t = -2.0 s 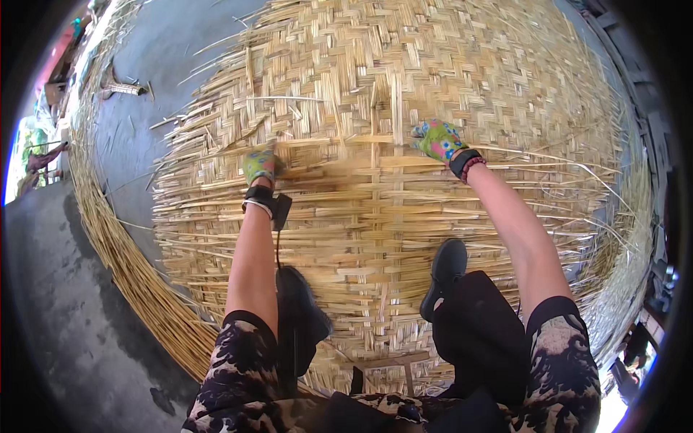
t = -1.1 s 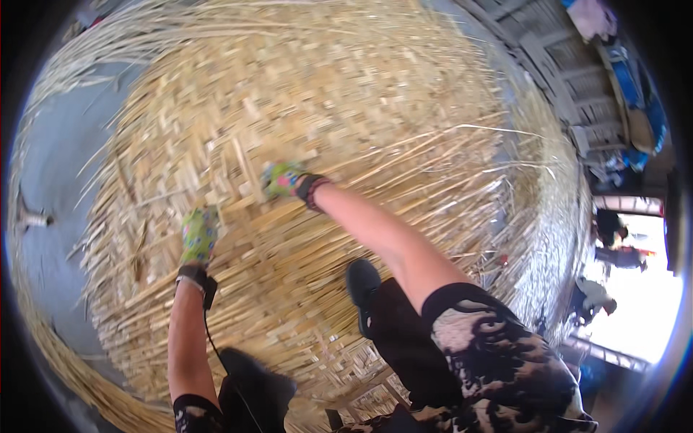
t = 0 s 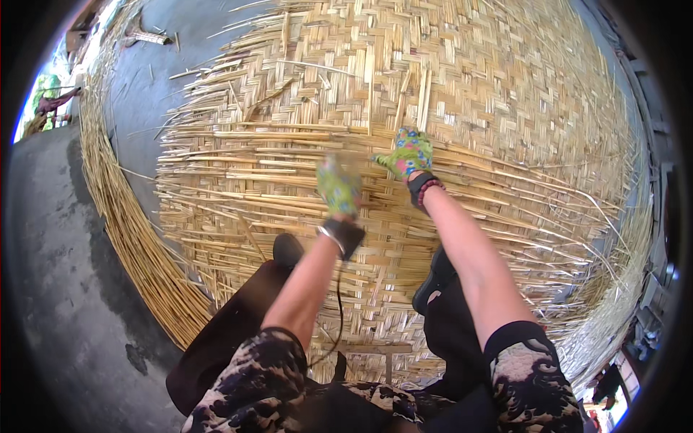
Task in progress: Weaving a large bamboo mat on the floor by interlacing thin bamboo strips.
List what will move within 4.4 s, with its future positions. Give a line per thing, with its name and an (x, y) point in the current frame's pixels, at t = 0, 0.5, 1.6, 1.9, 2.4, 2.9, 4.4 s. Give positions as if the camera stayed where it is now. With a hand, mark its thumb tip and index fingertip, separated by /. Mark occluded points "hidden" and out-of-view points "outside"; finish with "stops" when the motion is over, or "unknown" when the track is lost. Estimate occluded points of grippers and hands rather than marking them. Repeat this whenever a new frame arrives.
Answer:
left hand: (353, 166)/(338, 160) (396, 203)/(372, 178) (112, 346)/(111, 336) (247, 323)/(250, 325) (261, 313)/(260, 312) (241, 330)/(227, 331) (257, 314)/(257, 308)
right hand: (382, 150)/(403, 127) (379, 151)/(402, 132) (444, 325)/(444, 302) (506, 245)/(504, 238) (515, 248)/(518, 241) (522, 248)/(524, 249) (523, 248)/(524, 244)

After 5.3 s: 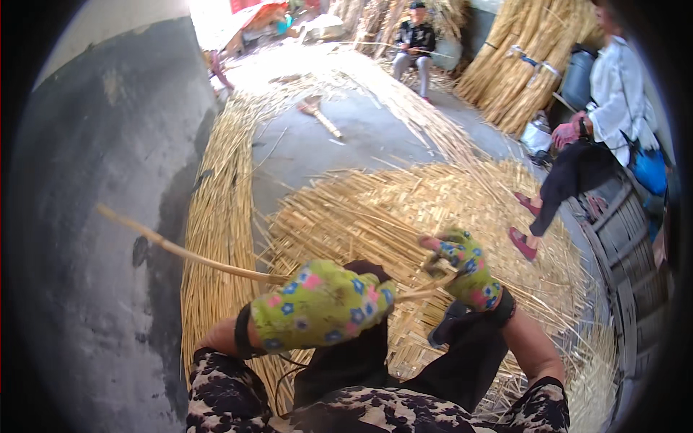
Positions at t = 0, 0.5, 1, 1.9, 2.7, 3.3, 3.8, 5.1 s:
long thin bamboo strip: (406, 297) (546, 231) (518, 246) (450, 222) (455, 224) (459, 225) (459, 230) (455, 228)
left hand: (372, 307)/(373, 295) (463, 212)/(467, 207) (461, 212)/(460, 214) (443, 208)/(443, 208) (455, 224)/(457, 219) (453, 208)/(451, 203) (454, 212)/(454, 210) (435, 198)/(432, 197)
right hand: (428, 278)/(426, 241) (646, 269)/(649, 261) (559, 287)/(573, 262) (456, 229)/(453, 227) (459, 233)/(459, 232) (465, 232)/(462, 235) (460, 246)/(463, 241) (460, 237)/(464, 241)

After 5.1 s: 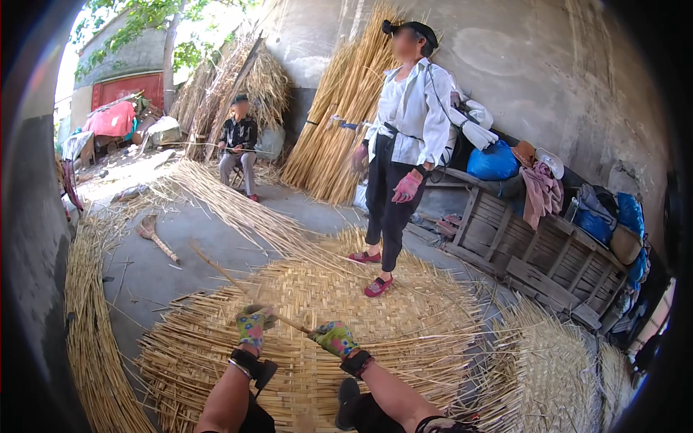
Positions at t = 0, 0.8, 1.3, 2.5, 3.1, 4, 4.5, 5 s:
long thin bamboo strip: (301, 328) (303, 333) (298, 328) (302, 321) (298, 328) (298, 325) (288, 322) (293, 327)
left hand: (270, 307)/(267, 307) (295, 321)/(295, 316) (291, 314)/(292, 310) (308, 346)/(310, 331) (297, 333)/(299, 323) (304, 320)/(310, 316) (296, 317)/(300, 313) (296, 326)/(298, 320)
right hand: (310, 334)/(317, 335) (308, 335)/(305, 334) (307, 334)/(303, 336) (304, 332)/(300, 326) (311, 330)/(306, 329) (310, 334)/(310, 331) (304, 333)/(306, 331) (310, 336)/(305, 335)

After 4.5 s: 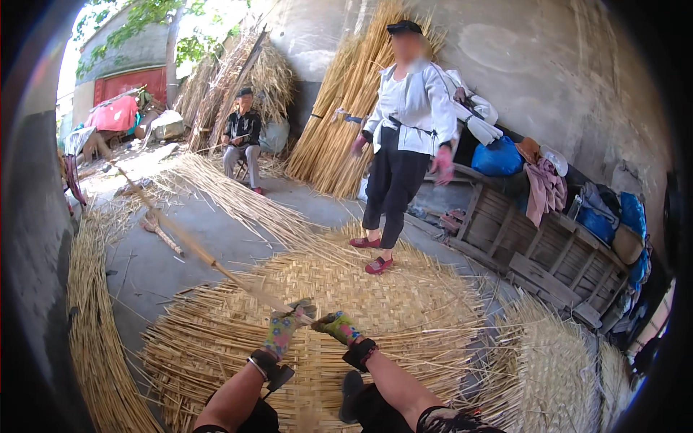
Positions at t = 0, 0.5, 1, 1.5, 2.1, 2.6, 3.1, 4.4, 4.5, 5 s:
long thin bamboo strip: (298, 315) (303, 320) (312, 324) (307, 318) (303, 319) (302, 319) (299, 318) (322, 321) stops
left hand: (307, 310)/(311, 306) (307, 319)/(309, 313) (303, 313)/(308, 310) (300, 337)/(301, 330) (280, 345)/(281, 338) (277, 364)/(272, 357) (292, 308)/(292, 304) (315, 325)/(311, 325) stops
right hand: (314, 326)/(316, 325) (319, 330)/(314, 328) (326, 330)/(321, 328) (314, 321)/(314, 318) (321, 326)/(319, 326) (315, 327)/(317, 326) (316, 329)/(318, 328) (341, 318)/(337, 313) stops

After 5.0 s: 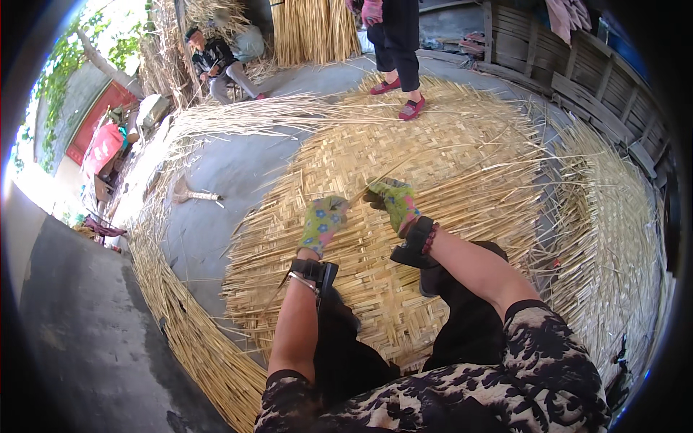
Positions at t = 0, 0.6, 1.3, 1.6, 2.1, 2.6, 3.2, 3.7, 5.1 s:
long thin bamboo strip: (358, 196) (359, 192) (359, 198) (367, 189) (379, 181) (386, 172) (390, 174) (394, 195) (400, 277)
left hand: (346, 205)/(345, 209) (340, 203)/(338, 197) (340, 208)/(339, 205) (329, 212)/(328, 209) (329, 212)/(326, 210) (325, 212)/(322, 212) (374, 188)/(371, 175) (379, 197)/(379, 197) (378, 271)/(380, 266)
right hand: (375, 186)/(370, 184) (372, 191)/(369, 188) (366, 200)/(364, 194) (389, 183)/(392, 170) (406, 163)/(402, 157) (410, 159)/(407, 158) (398, 166)/(395, 163) (391, 219)/(381, 201) (415, 268)/(405, 272)

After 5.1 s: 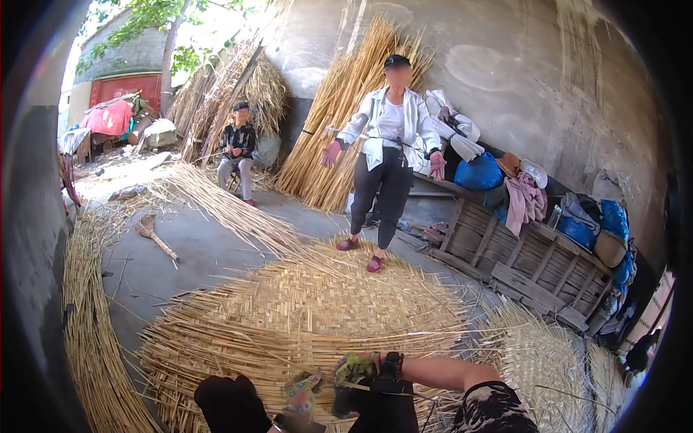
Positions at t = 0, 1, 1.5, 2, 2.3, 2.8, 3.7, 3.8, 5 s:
long thin bamboo strip: (330, 384) (325, 404) (317, 408) (314, 407) (315, 410) (312, 404) stops
left hand: (313, 375)/(315, 372) (309, 395)/(310, 395) (302, 403)/(306, 403) (301, 409)/(303, 406) (304, 407)/(306, 406) (307, 407)/(309, 404) (274, 390)/(276, 386) (272, 388)/(274, 386) (278, 389)/(275, 392)
right hand: (345, 379)/(335, 381) (329, 395)/(320, 397) (325, 399)/(315, 400) (327, 399)/(317, 401) (328, 400)/(319, 401) (333, 400)/(322, 401) (344, 411)/(338, 415) (345, 411)/(339, 415) (354, 414)/(343, 414)

